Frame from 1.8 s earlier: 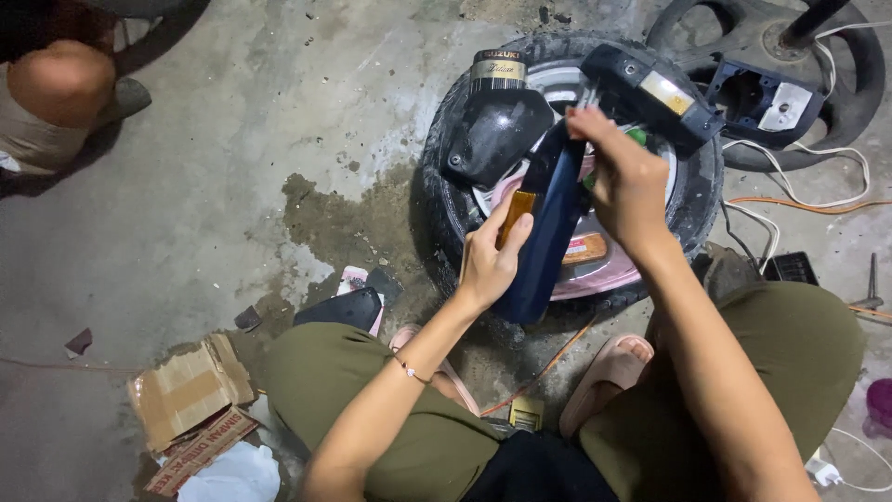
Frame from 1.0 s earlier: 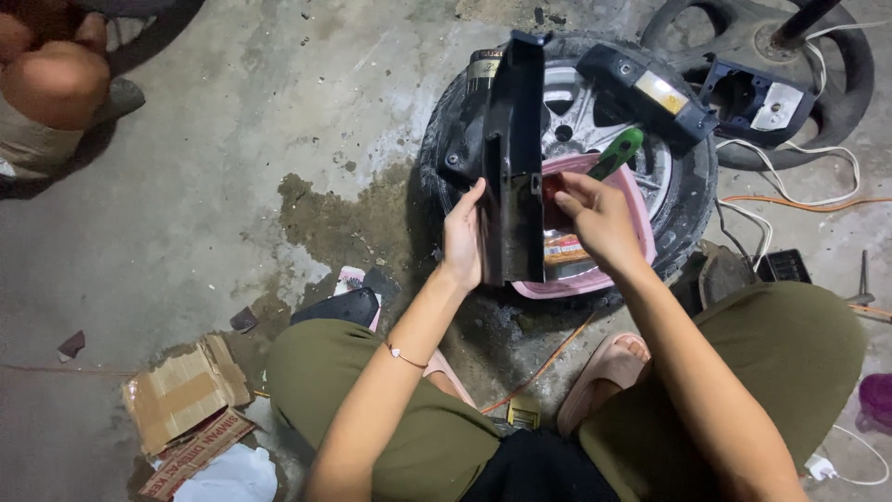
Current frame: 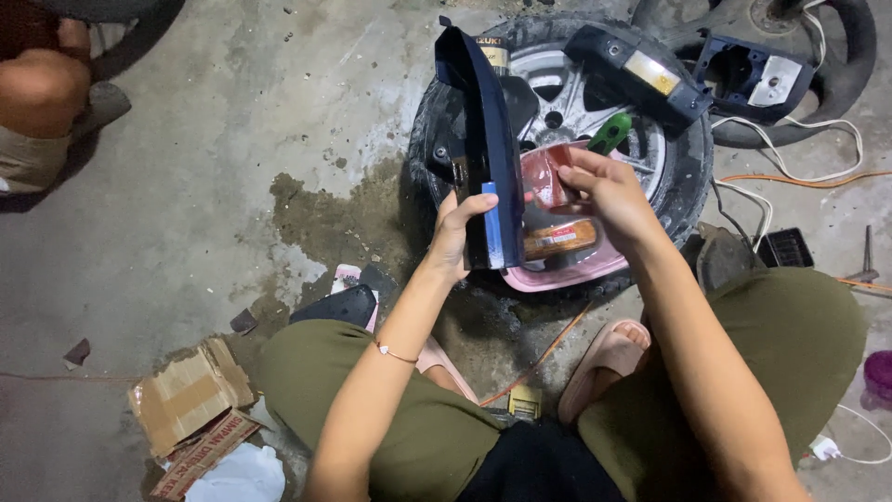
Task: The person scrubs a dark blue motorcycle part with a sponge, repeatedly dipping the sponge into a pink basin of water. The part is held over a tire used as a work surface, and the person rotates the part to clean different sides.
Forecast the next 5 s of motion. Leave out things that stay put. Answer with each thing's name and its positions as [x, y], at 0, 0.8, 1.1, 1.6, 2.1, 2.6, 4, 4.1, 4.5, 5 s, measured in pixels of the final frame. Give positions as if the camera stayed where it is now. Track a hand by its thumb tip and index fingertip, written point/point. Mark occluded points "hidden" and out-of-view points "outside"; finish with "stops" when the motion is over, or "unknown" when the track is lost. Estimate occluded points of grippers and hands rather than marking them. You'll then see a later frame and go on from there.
dark blue motorcycle cover with orange reflector: [484, 151] [447, 148] [448, 147] [458, 143] [467, 125] [466, 131] [541, 189] [547, 198] [552, 192] [553, 174]
small reddish-brown scrubbing pad: [546, 176] [548, 177] [496, 215] [490, 219] [490, 203] [494, 217] [571, 124] [581, 107] [615, 107] hidden
left hand: [514, 190]/[503, 179] [420, 157]/[461, 157] [419, 183]/[450, 185] [434, 161]/[480, 176] [438, 156]/[474, 171] [436, 150]/[484, 164] [506, 176]/[507, 161] [502, 199]/[505, 193] [489, 190]/[515, 182] [535, 216]/[544, 193]
right hand: [556, 172]/[552, 151] [563, 197]/[535, 163] [520, 231]/[490, 221] [516, 237]/[484, 222] [525, 227]/[488, 209] [520, 234]/[487, 223] [595, 144]/[568, 132] [606, 122]/[581, 106] [636, 105]/[616, 81] [556, 208]/[560, 209]

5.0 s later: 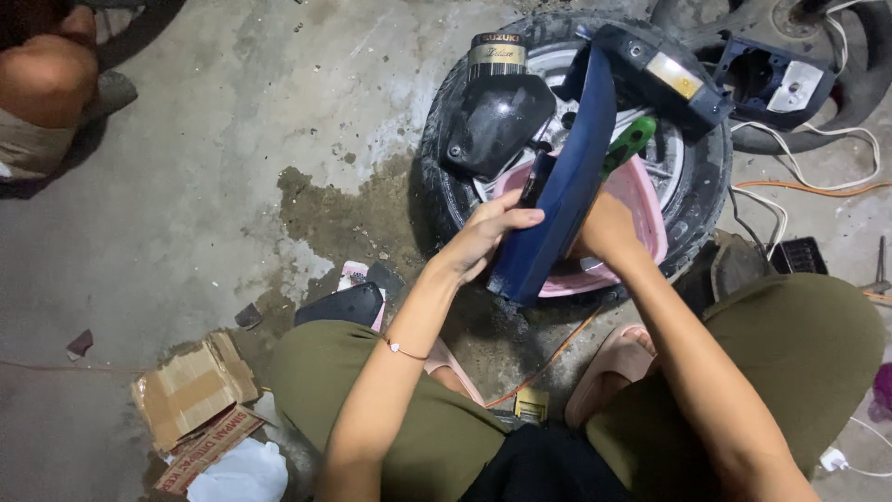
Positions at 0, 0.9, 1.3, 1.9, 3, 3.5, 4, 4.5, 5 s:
dark blue motorcycle cover with orange reflector: [564, 174] [460, 116] [416, 113] [439, 146] [485, 142] [466, 138] [441, 130] [494, 128] [506, 158]
small reddish-brown scrubbing pad: hidden hidden [498, 210] [495, 217] [490, 210] [488, 230] [542, 213] [570, 204] [522, 128]
left hand: [544, 217]/[554, 193] [463, 139]/[473, 139] [431, 159]/[434, 149] [408, 125]/[448, 117] [452, 112]/[495, 137] [419, 130]/[453, 138] [411, 117]/[462, 117] [450, 128]/[488, 138] [483, 112]/[535, 122]
right hand: [564, 207]/[568, 209] [556, 219]/[542, 192] [512, 234]/[496, 209] [507, 236]/[489, 223] [510, 223]/[485, 211] [513, 245]/[483, 233] [548, 234]/[526, 213] [568, 215]/[561, 206] [555, 142]/[513, 119]

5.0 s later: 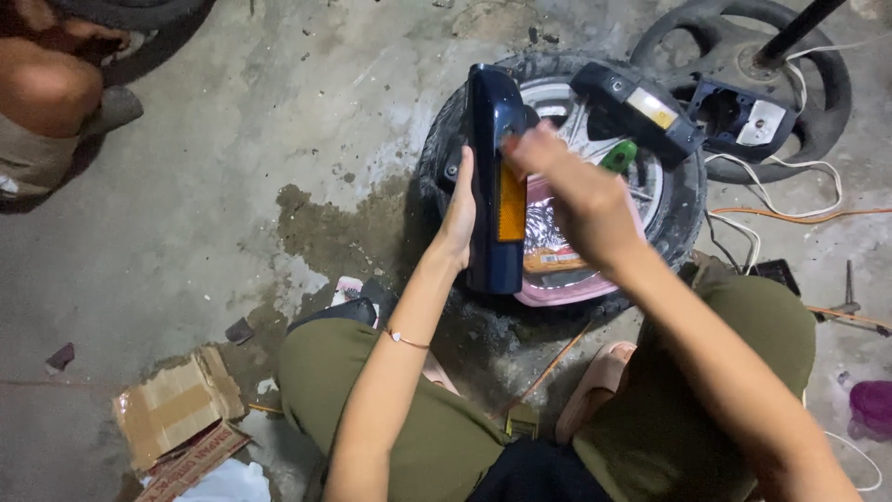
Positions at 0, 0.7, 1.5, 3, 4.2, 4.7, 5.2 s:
dark blue motorcycle cover with orange reflector: [496, 179] [518, 200] [517, 208] [452, 188] [479, 184] [472, 143] [454, 141]
small reddish-brown scrubbing pad: [511, 151] [548, 114] [559, 128] [492, 226] [503, 177] [505, 166] [496, 184]
left hand: [476, 136]/[523, 147] [496, 188]/[510, 236] [508, 223]/[488, 240] [419, 153]/[470, 173] [454, 156]/[480, 177] [481, 164]/[462, 166] [455, 157]/[444, 167]
right hand: [541, 164]/[503, 142] [577, 134]/[547, 118] [581, 131]/[556, 132] [513, 246]/[482, 232] [527, 200]/[503, 183] [527, 200]/[508, 170] [519, 208]/[502, 185]

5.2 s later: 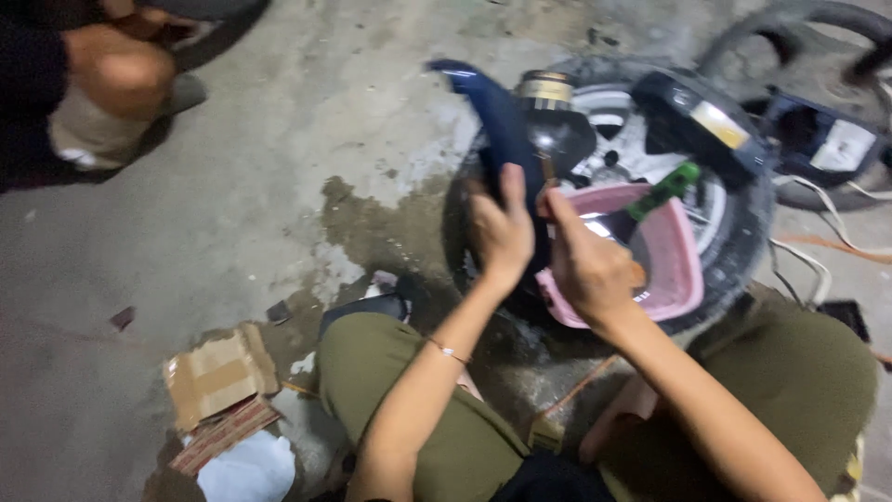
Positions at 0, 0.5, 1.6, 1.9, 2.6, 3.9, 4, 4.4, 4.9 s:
dark blue motorcycle cover with orange reflector: [507, 151] [530, 167] [539, 187] [517, 186] [477, 166] [512, 196] [514, 194] [528, 200] [556, 190]
small reddish-brown scrubbing pad: [546, 198] [558, 180] [576, 188] [557, 214] [552, 237] [552, 226] [555, 229] [566, 234] [603, 212]
left hand: [508, 167]/[493, 175] [526, 175]/[507, 182] [535, 183]/[523, 193] [504, 176]/[510, 196] [442, 146]/[467, 160] [497, 154]/[530, 196] [498, 161]/[516, 192] [522, 161]/[546, 210] [544, 164]/[555, 183]
right hand: [569, 224]/[554, 199] [561, 205]/[552, 187] [567, 193]/[582, 171] [548, 222]/[562, 202] [550, 244]/[559, 226] [578, 225]/[558, 232] [578, 229]/[562, 240] [594, 234]/[571, 238] [594, 220]/[608, 195]

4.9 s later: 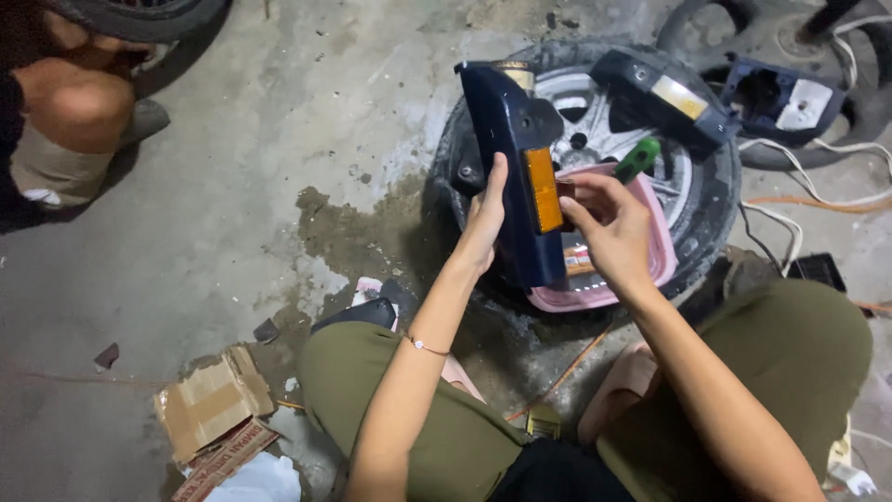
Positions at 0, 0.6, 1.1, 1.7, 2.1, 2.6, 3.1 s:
dark blue motorcycle cover with orange reflector: [519, 173] [517, 199] [494, 189] [520, 179] [508, 186] [512, 182] [525, 185]
small reddish-brown scrubbing pad: [566, 190] [540, 203] [554, 244] [538, 188] [538, 205] [540, 173] [550, 166]
left hand: [501, 149]/[520, 167] [532, 192]/[504, 152] [462, 166]/[502, 148] [528, 161]/[494, 140] [513, 176]/[477, 149] [523, 181]/[476, 142] [536, 192]/[488, 147]
right hand: [559, 199]/[569, 173] [546, 212]/[549, 198] [569, 244]/[569, 238] [537, 196]/[544, 178] [539, 212]/[547, 196] [543, 182]/[545, 172] [556, 178]/[554, 165]

